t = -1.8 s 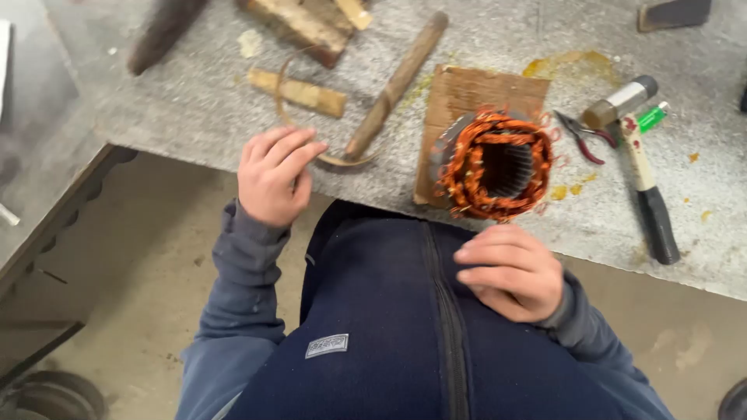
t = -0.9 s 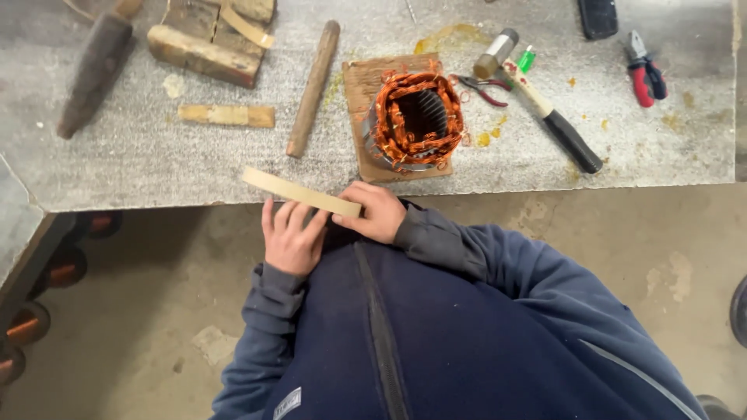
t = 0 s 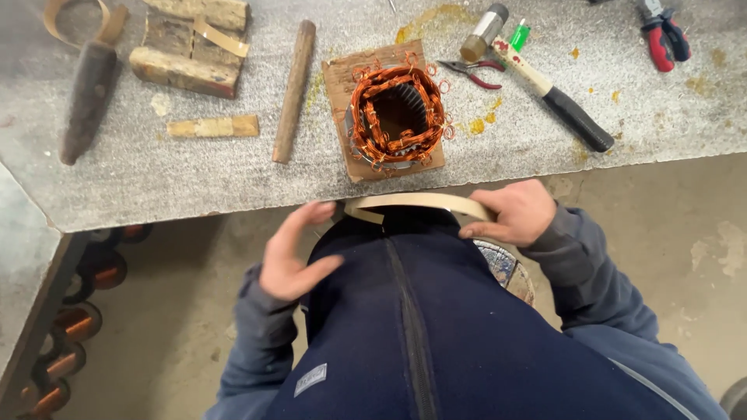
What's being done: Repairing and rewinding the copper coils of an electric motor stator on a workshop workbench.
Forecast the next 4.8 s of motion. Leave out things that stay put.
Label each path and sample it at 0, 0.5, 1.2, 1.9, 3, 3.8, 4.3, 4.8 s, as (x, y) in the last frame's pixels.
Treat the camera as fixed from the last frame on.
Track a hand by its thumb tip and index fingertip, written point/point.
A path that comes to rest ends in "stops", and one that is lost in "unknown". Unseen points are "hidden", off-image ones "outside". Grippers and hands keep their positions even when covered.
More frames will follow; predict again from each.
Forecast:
curled tan insulation strip: (418, 203) (269, 228) (214, 190) stops
motor stator with copper windings: (396, 115) (396, 115) (396, 115) (396, 115) (300, 168) (315, 167) (320, 159) (321, 150)
left hand: (337, 261)/(316, 201) (223, 213)/(223, 192) (202, 209)/(193, 193) (317, 171)/(314, 155) (353, 207)/(299, 144) (347, 194)/(293, 128) (348, 193)/(294, 127) (352, 191)/(305, 125)
right hand: (462, 237)/(475, 212) (449, 221)/(455, 187) (469, 162)/(473, 151) (464, 130)/(461, 116) (334, 204)/(314, 160) (362, 207)/(334, 169) (367, 194)/(343, 169) (349, 157)/(339, 164)

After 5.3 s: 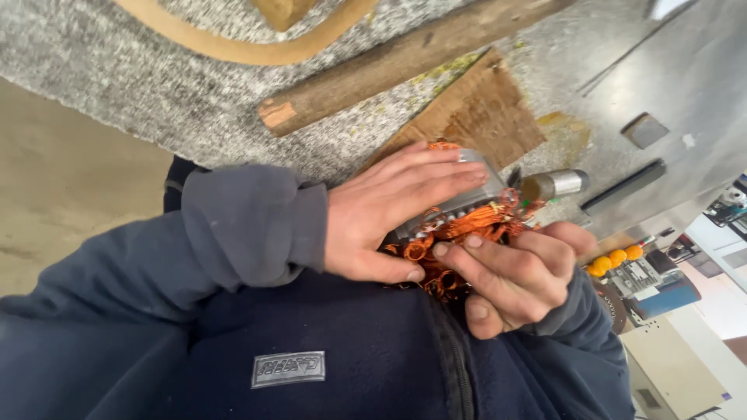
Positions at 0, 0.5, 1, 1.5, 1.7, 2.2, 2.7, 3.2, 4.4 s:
motor stator with copper windings: (458, 222) (447, 222) (436, 236) (439, 228) (441, 219) (442, 207) (446, 203) (461, 177) (470, 187)
left hand: (412, 278)/(478, 174) (425, 269)/(436, 211) (411, 276)/(423, 221) (440, 275)/(431, 207) (443, 278)/(426, 220) (453, 296)/(439, 229) (443, 286)/(433, 211) (440, 262)/(453, 193) (461, 242)/(472, 193)
right hand: (470, 296)/(450, 249) (459, 263)/(461, 211) (428, 273)/(450, 212) (432, 295)/(458, 209) (437, 312)/(470, 207) (451, 346)/(471, 221) (531, 271)/(507, 205) (461, 279)/(469, 194) (489, 247)/(499, 176)

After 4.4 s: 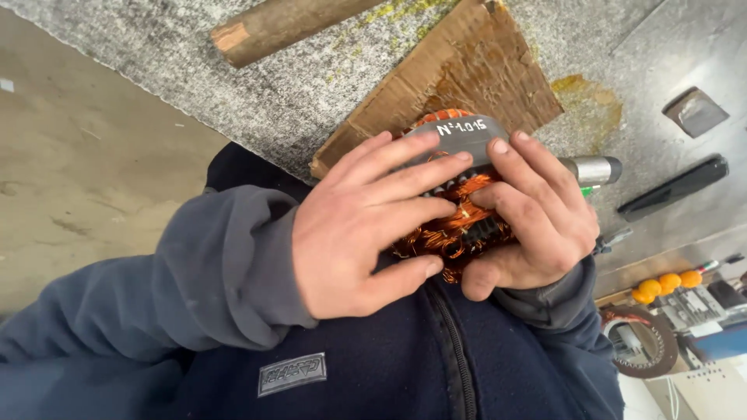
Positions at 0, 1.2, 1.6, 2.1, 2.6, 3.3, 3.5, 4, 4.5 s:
motor stator with copper windings: (458, 192) (460, 189) (461, 198) (492, 254) (497, 266) (493, 266) (485, 259) (487, 271) (485, 259)
left hand: (429, 271)/(446, 210) (429, 302)/(488, 234) (430, 288)/(474, 221) (400, 269)/(452, 242) (419, 246)/(488, 240) (410, 233)/(536, 242) (416, 220)/(536, 219) (421, 226)/(527, 232) (418, 214)/(526, 222)
right hand: (455, 287)/(489, 183) (527, 241)/(494, 184) (530, 246)/(501, 190) (602, 363)/(563, 279) (453, 280)/(466, 263) (420, 243)/(520, 272) (420, 246)/(521, 261) (435, 264)/(518, 267) (431, 252)/(521, 262)

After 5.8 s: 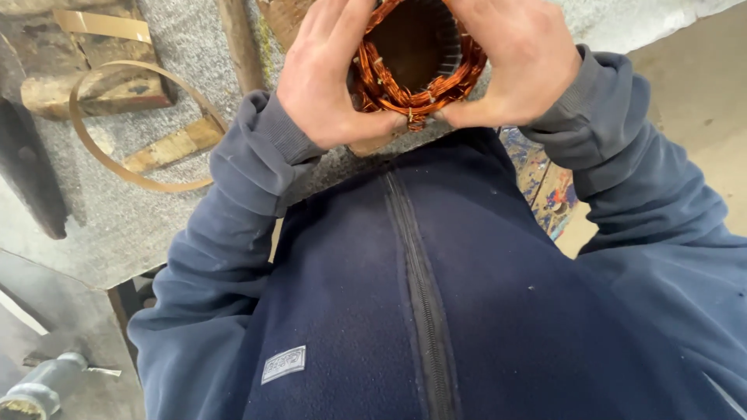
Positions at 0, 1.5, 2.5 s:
motor stator with copper windings: (416, 52) (426, 46) (437, 59)
left hand: (392, 113)/outside (390, 120)/(405, 99) (399, 112)/(389, 24)
right hand: (444, 101)/outside (441, 118)/(438, 102) (442, 106)/(490, 15)

